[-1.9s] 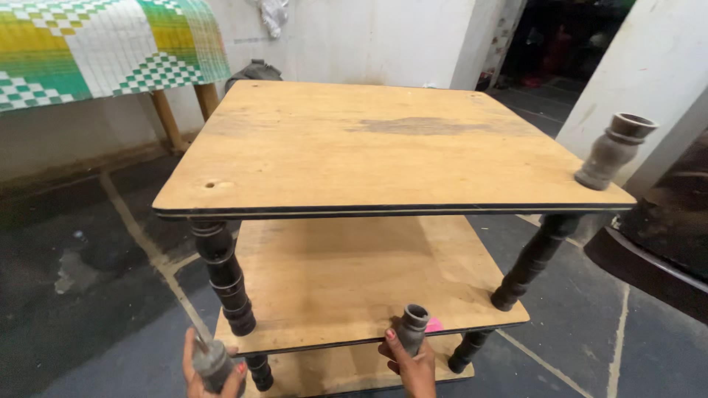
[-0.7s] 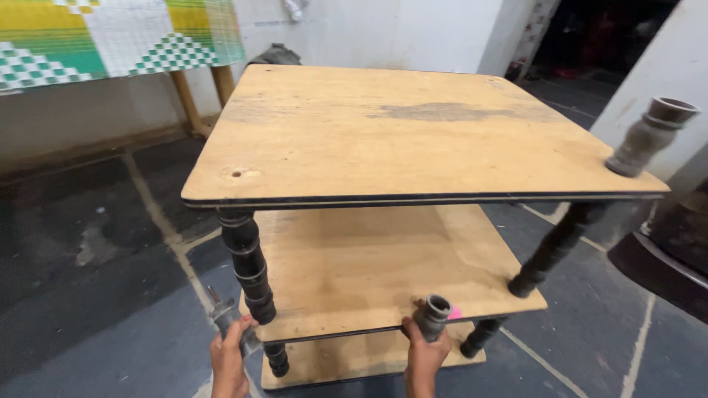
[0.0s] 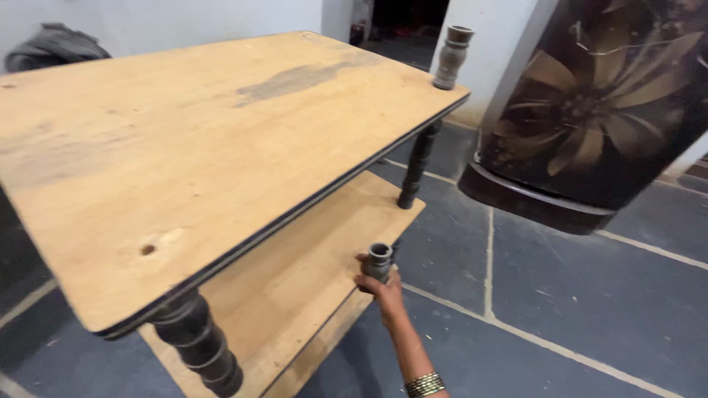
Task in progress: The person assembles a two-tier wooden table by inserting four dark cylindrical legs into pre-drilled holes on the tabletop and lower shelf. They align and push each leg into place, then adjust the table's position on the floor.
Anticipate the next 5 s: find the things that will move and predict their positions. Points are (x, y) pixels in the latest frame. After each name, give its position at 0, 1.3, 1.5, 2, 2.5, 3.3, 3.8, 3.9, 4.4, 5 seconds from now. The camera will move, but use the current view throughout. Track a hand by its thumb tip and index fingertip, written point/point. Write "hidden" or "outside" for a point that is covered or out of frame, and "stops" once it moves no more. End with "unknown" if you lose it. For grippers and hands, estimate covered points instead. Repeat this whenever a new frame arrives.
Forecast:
tiered wooden table: (227, 166) (248, 159) (264, 159) (343, 167) stops
short dark turned leg with bolt: (377, 265) (338, 314) (376, 304) (472, 290) (566, 273) (618, 154) (563, 171) (564, 170) (552, 175) (536, 190)
short dark turned leg with bolt: hidden (166, 326) (191, 338) hidden hidden (426, 309) (418, 273) (420, 273) (451, 188) (443, 172)
left hand: (149, 234)/(161, 231) (168, 289)/(173, 289) (203, 298)/(206, 298) unknown
right hand: (359, 278)/(361, 259) (316, 317)/(326, 302) (354, 314)/(364, 300) (452, 288)/(455, 277) (570, 272)/(547, 261) (622, 172)/(637, 112) (566, 189)/(566, 136) (568, 189)/(568, 135) (555, 196)/(559, 136) (540, 216)/(553, 139)

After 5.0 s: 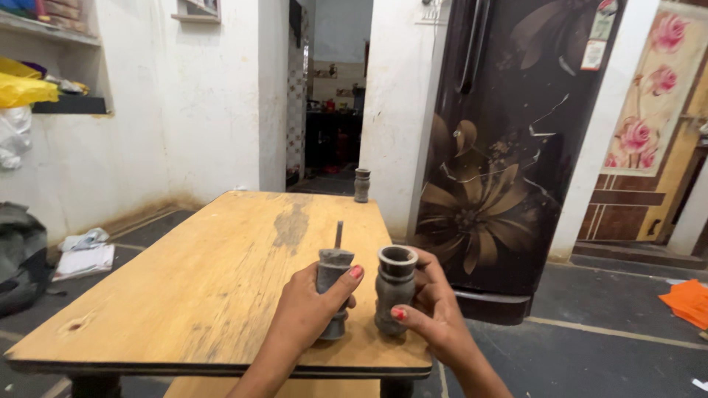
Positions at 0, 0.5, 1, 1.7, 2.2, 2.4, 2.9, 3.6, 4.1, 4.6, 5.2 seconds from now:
short dark turned leg with bolt: (394, 291) (405, 286) (405, 289) (391, 296) (386, 296) (389, 293) (405, 302) (401, 285) (403, 288) (411, 295) (420, 296)
short dark turned leg with bolt: (333, 290) (335, 293) (334, 288) (334, 289) (332, 288) (326, 276) outside outside outside stops
left hand: (359, 271)/(350, 285) (361, 274)/(352, 284) (361, 272)/(350, 284) (360, 273)/(349, 286) (361, 270)/(347, 283) (354, 269)/(338, 266) outside outside/(402, 372) outside/(409, 388) outside outside
right hand: (395, 310)/(399, 253) (387, 316)/(402, 260) (396, 316)/(392, 261) (402, 298)/(384, 253) (382, 301)/(379, 251) (379, 312)/(396, 241) (368, 382)/(420, 284) (374, 372)/(382, 326) (374, 385)/(391, 332) (421, 341)/(424, 273) (409, 298)/(413, 259)

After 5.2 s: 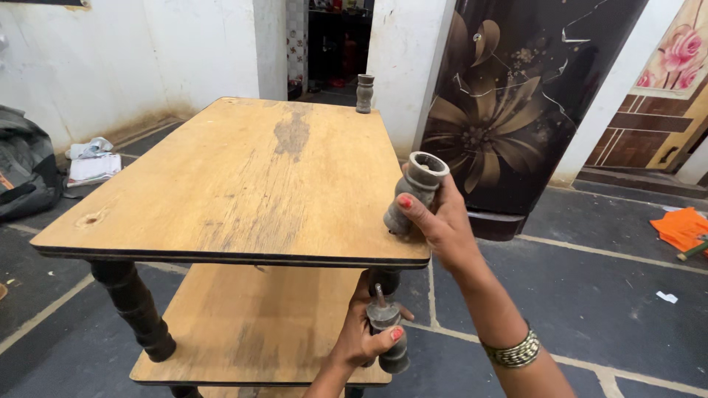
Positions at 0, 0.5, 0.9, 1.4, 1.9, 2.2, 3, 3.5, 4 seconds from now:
short dark turned leg with bolt: (386, 329) (389, 328) (328, 322) (323, 313) stops
left hand: (396, 333)/(404, 321) (401, 328)/(406, 313) (347, 316)/(340, 309) (345, 312)/(320, 307) (348, 307)/(335, 295) (405, 268)/(394, 244) (389, 273)/(362, 269) (384, 269)/(378, 260) (400, 260)/(391, 251)
right hand: (401, 196)/(409, 161) (401, 173)/(401, 165) (403, 173)/(404, 163) (406, 175)/(405, 162) (407, 179)/(407, 163) (403, 176)/(403, 164) (408, 174)/(403, 164) (407, 182)/(392, 163) (401, 182)/(399, 167)

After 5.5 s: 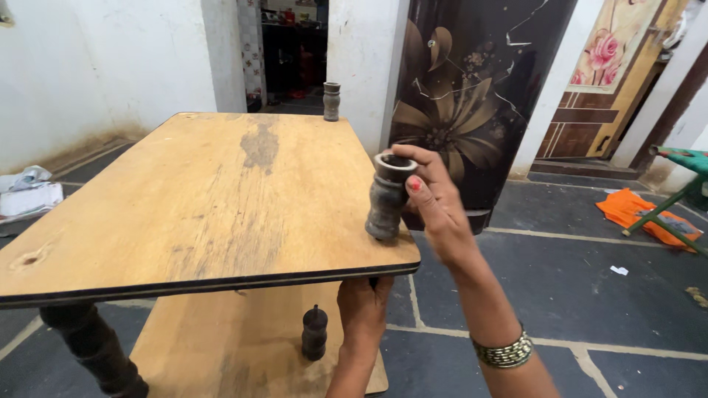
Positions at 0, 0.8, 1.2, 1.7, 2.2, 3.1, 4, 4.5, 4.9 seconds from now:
left hand: (391, 267)/(380, 260) (391, 266)/(376, 260) (390, 266)/(377, 265) (389, 265)/(376, 259) (390, 265)/(376, 258) (355, 282)/(345, 265) (347, 265)/(353, 256) (346, 272)/(342, 252) (343, 266)/(342, 254)
right hand: (405, 181)/(395, 151) (387, 191)/(388, 169) (392, 192)/(397, 157) (387, 195)/(401, 159) (379, 204)/(394, 154) (385, 208)/(384, 186) (380, 208)/(397, 182) (380, 194)/(379, 194) (383, 195)/(387, 198)

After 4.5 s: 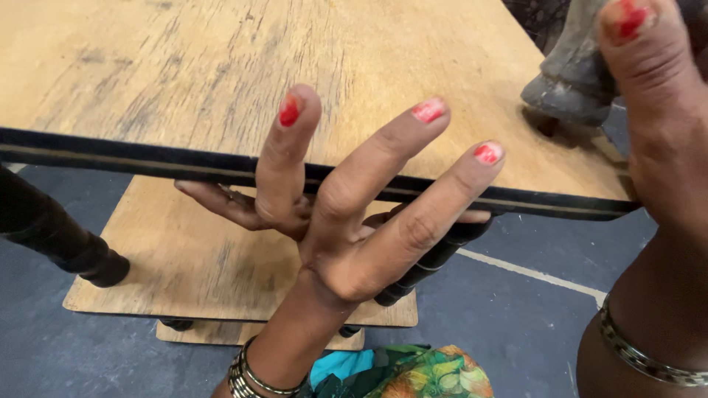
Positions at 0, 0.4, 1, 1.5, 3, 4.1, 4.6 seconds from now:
short dark turned leg with bolt: (586, 50) (581, 56) (587, 57) (613, 46) (647, 48) (644, 51) (629, 49)
left hand: (473, 199)/(483, 158) (467, 186)/(476, 161) (461, 203)/(467, 171) (453, 195)/(455, 184) (448, 186)/(457, 188) (452, 193)/(464, 191) (451, 194)/(465, 186)
right hand: (631, 25)/(585, 36) (610, 39)/(585, 55) (611, 65)/(596, 53) (665, 49)/(645, 7) outside outside outside

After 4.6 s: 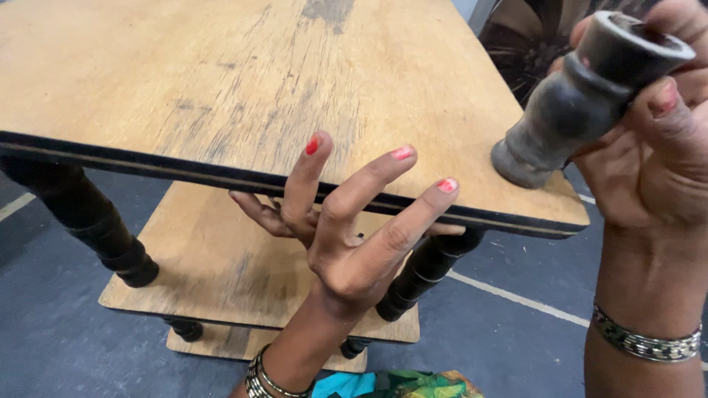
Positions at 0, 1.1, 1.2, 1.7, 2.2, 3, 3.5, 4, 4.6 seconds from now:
short dark turned leg with bolt: (573, 102) (606, 95) (601, 102) (596, 102) (586, 112) (577, 105) (595, 98) (608, 95) (587, 103)
left hand: (444, 204)/(455, 198) (454, 219)/(443, 197) (455, 225)/(441, 198) (605, 219)/(565, 126) outside/(627, 1) (688, 34)/(649, 3) (695, 41)/outside outside (494, 68)/(464, 68)
right hand: (651, 88)/(631, 40) (647, 91)/(673, 13) (618, 99)/(671, 15) (653, 88)/outside (677, 55)/(583, 30) (674, 69)/(558, 50) outside/(592, 24) (669, 95)/outside (704, 59)/outside

